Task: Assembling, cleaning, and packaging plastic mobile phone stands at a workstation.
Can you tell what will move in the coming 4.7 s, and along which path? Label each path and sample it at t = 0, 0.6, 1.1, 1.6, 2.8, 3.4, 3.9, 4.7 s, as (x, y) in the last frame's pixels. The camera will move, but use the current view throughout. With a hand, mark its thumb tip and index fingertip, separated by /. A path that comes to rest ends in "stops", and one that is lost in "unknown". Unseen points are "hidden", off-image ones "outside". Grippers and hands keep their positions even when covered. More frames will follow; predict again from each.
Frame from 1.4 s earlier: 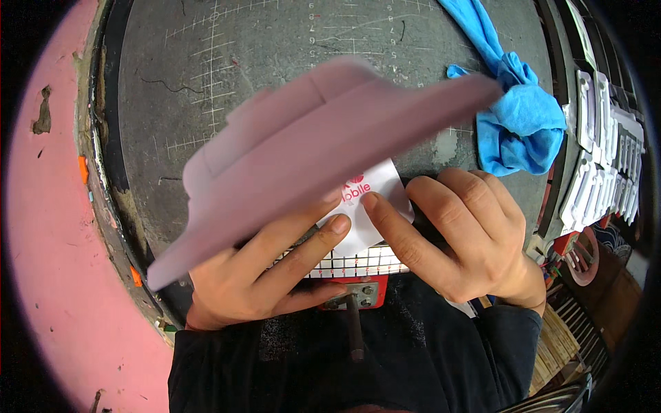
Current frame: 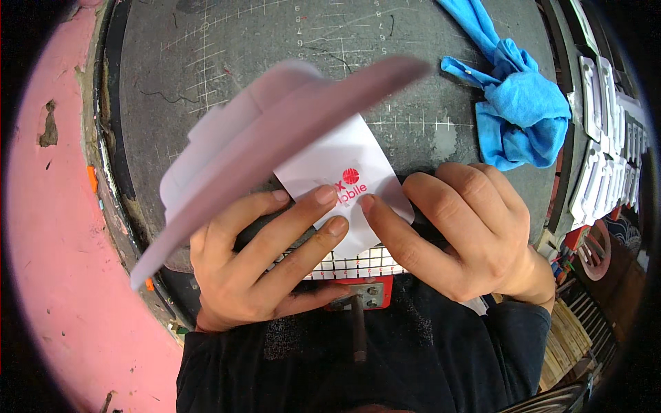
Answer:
white plastic phone stand with red logo: (294, 163) (307, 159) (368, 182) (378, 181) (371, 157) (357, 135) (349, 133) (375, 143)
left hand: (344, 284)/(328, 224) (342, 278)/(330, 221) (341, 281)/(326, 222) (342, 280)/(328, 222) (345, 286)/(331, 222) (346, 282)/(341, 218) stops
right hand: (415, 238)/(376, 201) (408, 232)/(372, 194) (411, 230)/(384, 201) (410, 223)/(382, 191) (406, 229)/(378, 191) (405, 229)/(378, 186) (412, 222)/(379, 188) (388, 180)/(397, 169)

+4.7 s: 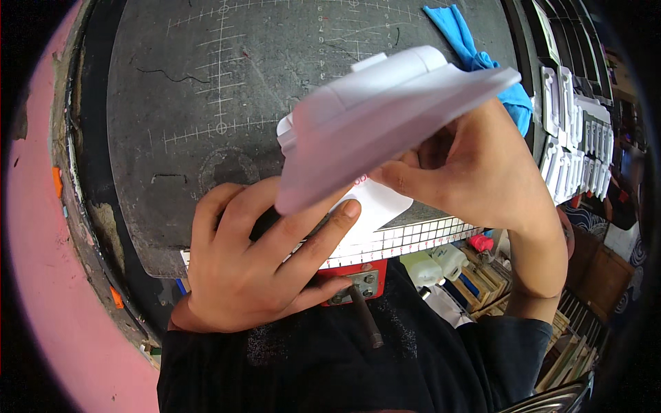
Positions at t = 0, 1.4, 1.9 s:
white plastic phone stand with red logo: (372, 136) (373, 148) (401, 159)
right hand: (386, 168)/(393, 159) (395, 180)/(379, 128) (402, 208)/(383, 171)

